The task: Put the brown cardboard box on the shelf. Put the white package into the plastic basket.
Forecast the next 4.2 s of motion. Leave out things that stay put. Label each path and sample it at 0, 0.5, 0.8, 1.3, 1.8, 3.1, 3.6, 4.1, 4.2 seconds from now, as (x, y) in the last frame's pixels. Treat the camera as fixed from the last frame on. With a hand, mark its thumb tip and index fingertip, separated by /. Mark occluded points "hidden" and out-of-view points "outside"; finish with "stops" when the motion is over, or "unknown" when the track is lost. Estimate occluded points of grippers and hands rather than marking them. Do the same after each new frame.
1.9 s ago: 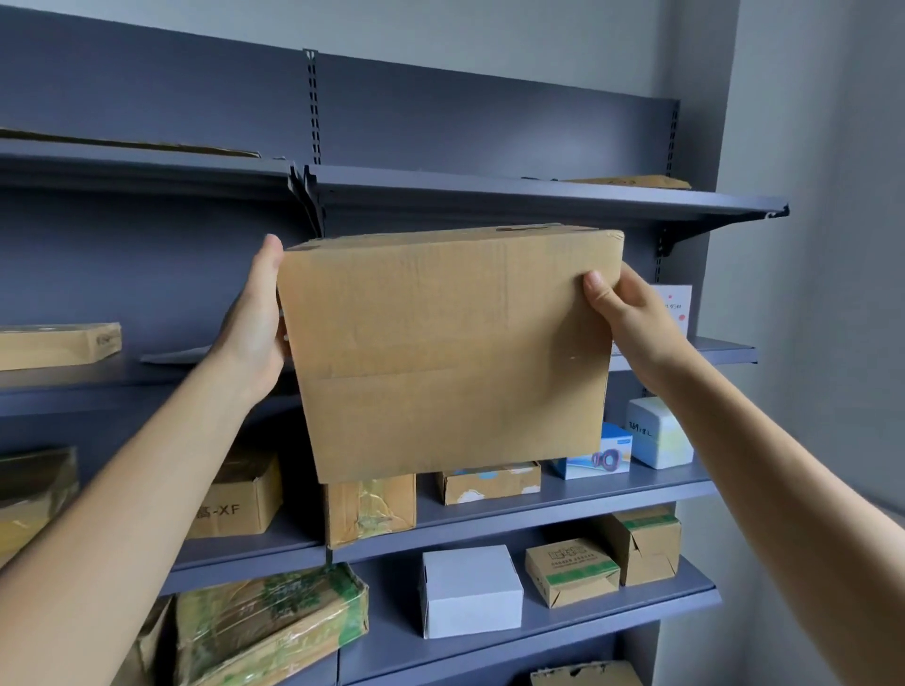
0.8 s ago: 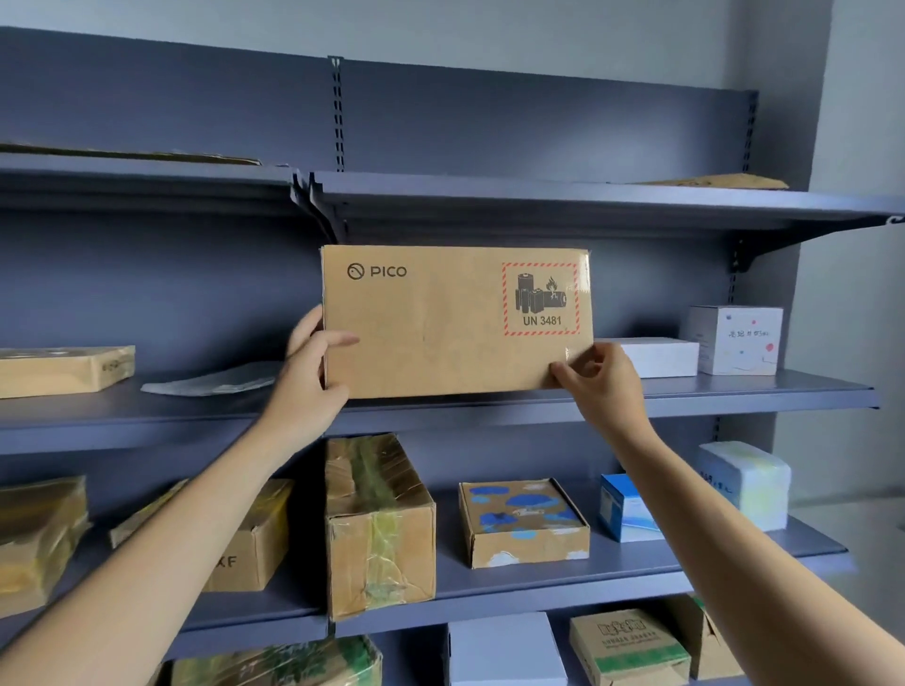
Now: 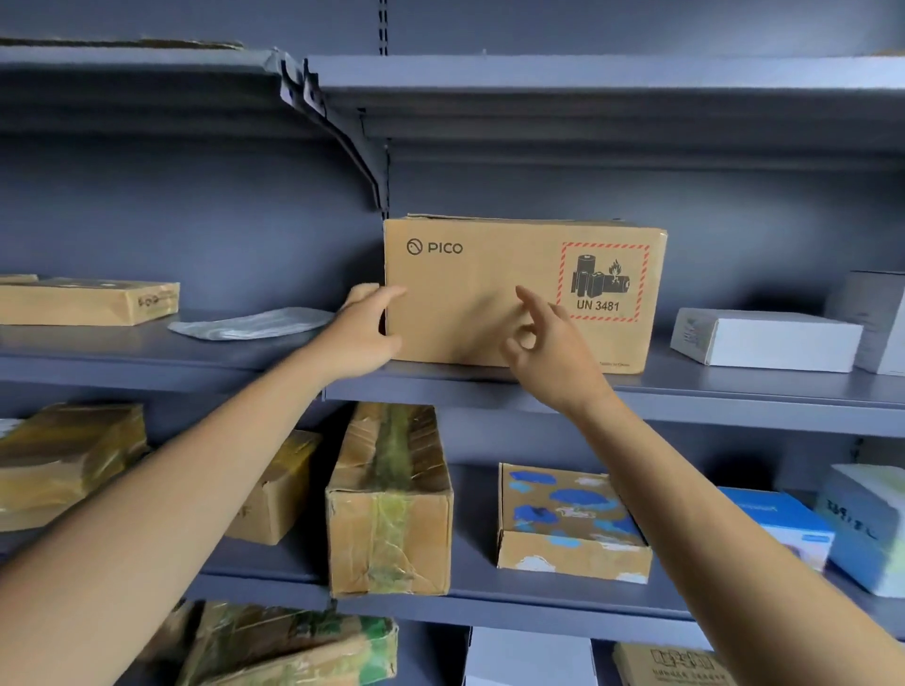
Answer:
white padded mailer with label: (254, 324) (254, 324) (322, 333) (348, 322) (353, 281) (334, 284) (335, 281) (357, 298) (381, 336)
left hand: (391, 332)/(403, 280) (247, 298)/(270, 288) (216, 313)/(228, 309) (235, 310)/(235, 281) (218, 266)/(204, 240) (214, 283)/(216, 251) (240, 295)/(240, 246) (221, 328)/(219, 283) (227, 366)/(233, 322)
right hand: (508, 340)/(518, 285) (311, 309)/(318, 281) (299, 319)/(300, 332) (286, 319)/(296, 307) (286, 304)/(320, 266) (294, 291)/(331, 267) (282, 285)/(309, 267) (280, 328)/(312, 298) (304, 372)/(344, 342)

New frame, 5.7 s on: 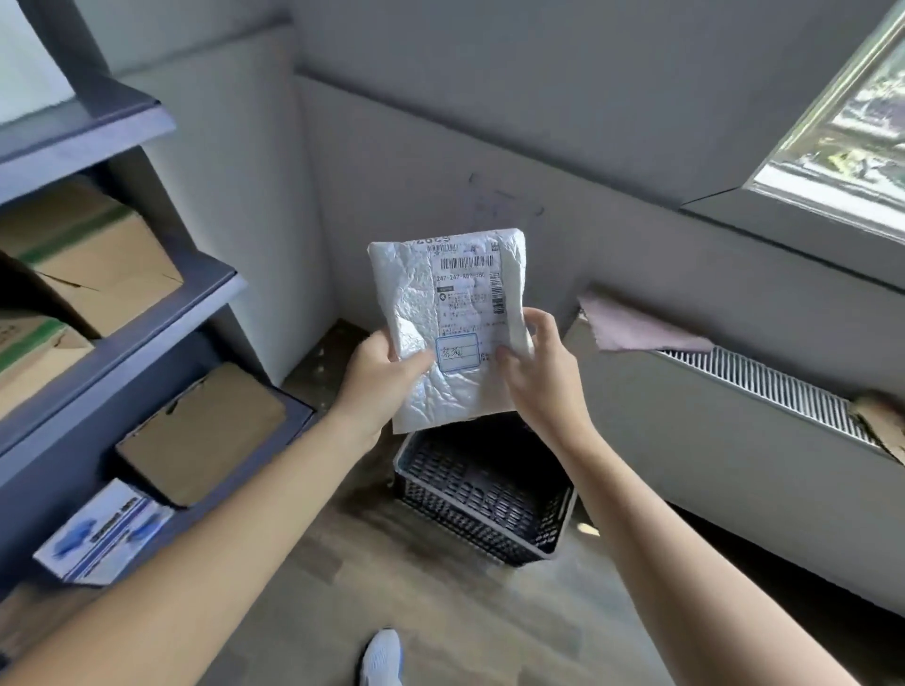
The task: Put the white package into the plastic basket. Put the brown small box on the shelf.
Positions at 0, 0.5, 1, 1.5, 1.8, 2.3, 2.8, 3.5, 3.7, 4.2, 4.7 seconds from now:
white padded mailer with label: (452, 328) (470, 386) (459, 451) (440, 467) (440, 467) (440, 467) hidden hidden hidden hidden hidden
left hand: (439, 352)/(430, 341) (460, 413)/(451, 403) (461, 467)/(457, 471) (461, 474)/(450, 464) (442, 466)/(432, 457) (321, 412)/(301, 393) unknown
right hand: (502, 346)/(513, 319) (512, 384)/(500, 371) (486, 445)/(475, 434) (458, 469)/(455, 455) (454, 451)/(449, 440) (351, 364)/(338, 349) unknown

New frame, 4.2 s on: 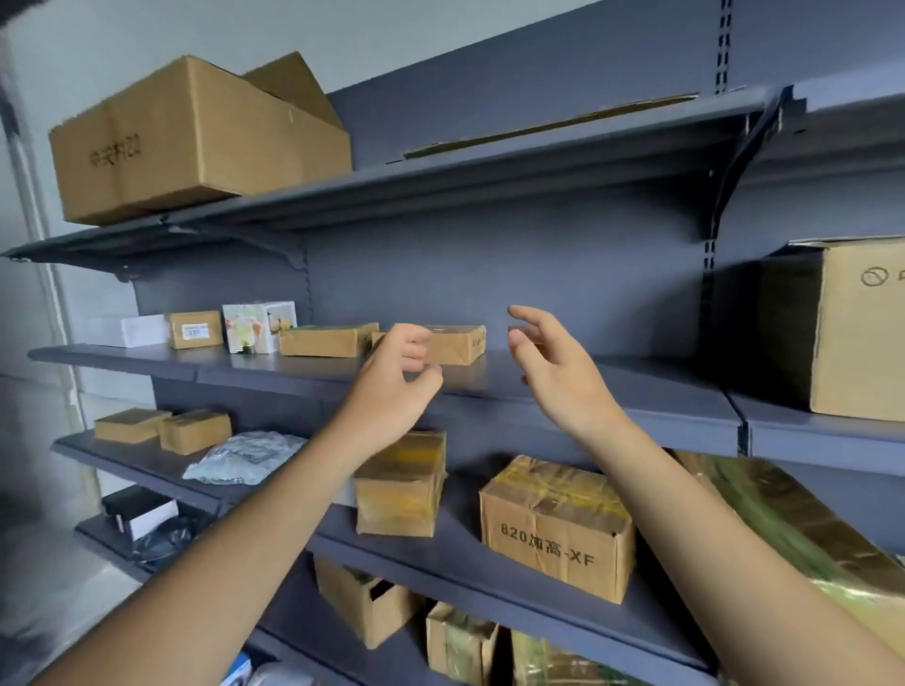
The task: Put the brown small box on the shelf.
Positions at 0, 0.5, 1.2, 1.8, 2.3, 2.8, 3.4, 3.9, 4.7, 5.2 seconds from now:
small brown box with green stripe: (443, 344) (443, 344) (433, 325) (428, 294) (417, 300) (413, 303) (434, 304) (424, 292) (415, 292) (420, 299)
left hand: (436, 362)/(435, 331) (384, 322)/(386, 308) (399, 332)/(400, 322) (409, 321)/(408, 292) (414, 312)/(427, 299) (411, 303)/(403, 297) (389, 296)/(398, 296) (397, 308)/(392, 301) (406, 308)/(418, 300) (391, 294)/(402, 296)
right hand: (513, 331)/(503, 307) (458, 311)/(468, 303) (464, 318)/(483, 332) (425, 320)/(456, 288) (412, 320)/(426, 298) (408, 340)/(412, 312) (468, 315)/(492, 303) (438, 310)/(458, 288) (416, 324)/(433, 296) (461, 330)/(459, 296)

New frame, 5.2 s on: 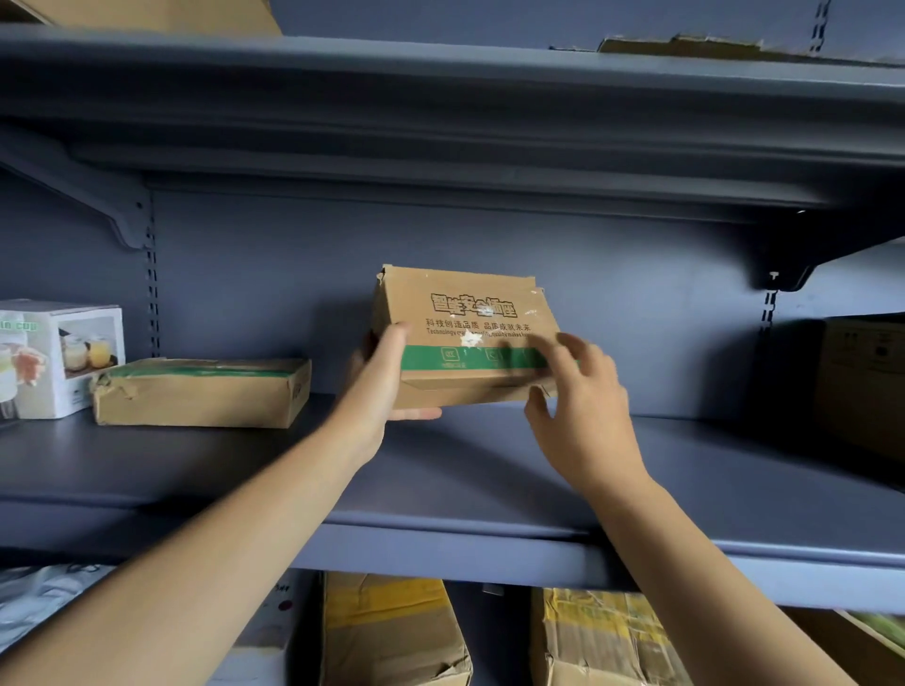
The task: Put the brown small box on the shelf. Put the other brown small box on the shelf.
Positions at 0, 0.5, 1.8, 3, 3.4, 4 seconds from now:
small brown box with green stripe: (467, 337) (489, 372) (490, 367) (506, 414) stops
small brown box with green stripe: (202, 392) (202, 392) (202, 392) (202, 392) (186, 394) (211, 369)
left hand: (407, 322)/(414, 325) (407, 354)/(426, 370) (406, 343)/(397, 348) (151, 335)/(164, 331) (102, 350)/(87, 363) (149, 375)/(146, 374)
right hand: (535, 394)/(532, 336) (573, 353)/(575, 339) (565, 372)/(582, 351) (294, 368)/(305, 350) (289, 358)/(314, 390) (283, 349)/(309, 391)

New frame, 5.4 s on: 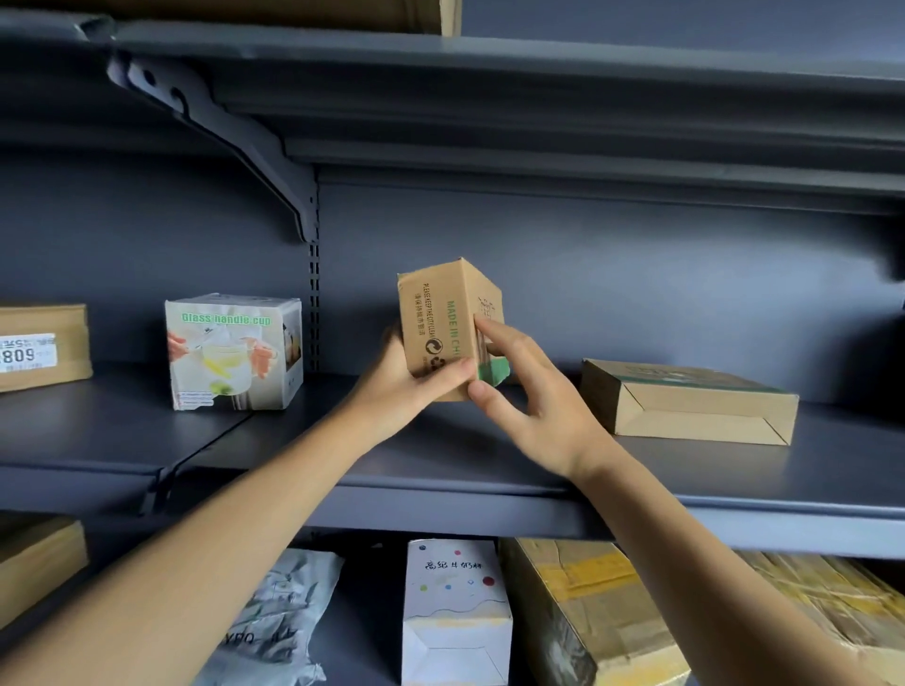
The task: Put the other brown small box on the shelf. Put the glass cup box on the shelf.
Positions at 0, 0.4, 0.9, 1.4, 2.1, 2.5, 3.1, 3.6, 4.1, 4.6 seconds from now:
small brown box with green stripe: (451, 330) (462, 334) (471, 330) (452, 348) (460, 336) (472, 331) (481, 337) (468, 390) (456, 391) (456, 391)
left hand: (468, 365)/(444, 328) (433, 345)/(407, 311) (381, 333)/(402, 338) (417, 355)/(395, 315) (395, 357)/(373, 329) (396, 355)/(377, 328) (381, 307)/(392, 331) (392, 354)/(392, 348) (345, 356)/(342, 336) (158, 304)/(152, 274)
right hand: (474, 380)/(474, 318) (474, 382)/(469, 336) (524, 356)/(552, 324) (462, 409)/(495, 326) (520, 394)/(538, 322) (533, 384)/(559, 321) (576, 325)/(557, 351) (543, 360)/(543, 351) (496, 372)/(482, 343) (328, 343)/(334, 308)

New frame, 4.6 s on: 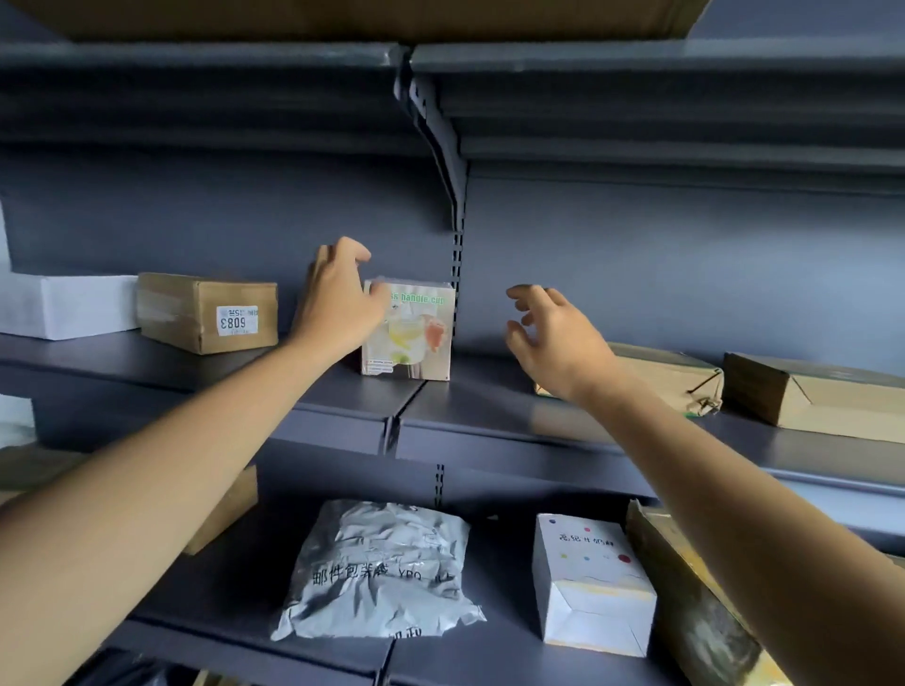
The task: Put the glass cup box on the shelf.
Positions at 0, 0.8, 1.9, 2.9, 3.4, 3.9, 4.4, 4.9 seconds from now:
white printed glass cup box: (409, 330) (390, 305) (407, 269) (415, 284) (411, 282) (409, 281) (406, 284) (414, 286)
left hand: (371, 283)/(364, 257) (412, 318)/(366, 281) (362, 278)/(398, 271) (392, 296)/(390, 280) (383, 292)/(391, 279) (384, 291)/(372, 269) (354, 293)/(380, 291) (360, 287)/(379, 294)
right hand: (511, 322)/(510, 292) (426, 354)/(429, 293) (444, 296)/(453, 288) (442, 310)/(455, 292) (427, 304)/(467, 274) (450, 333)/(464, 284) (440, 329)/(450, 283) (448, 322)/(464, 289)

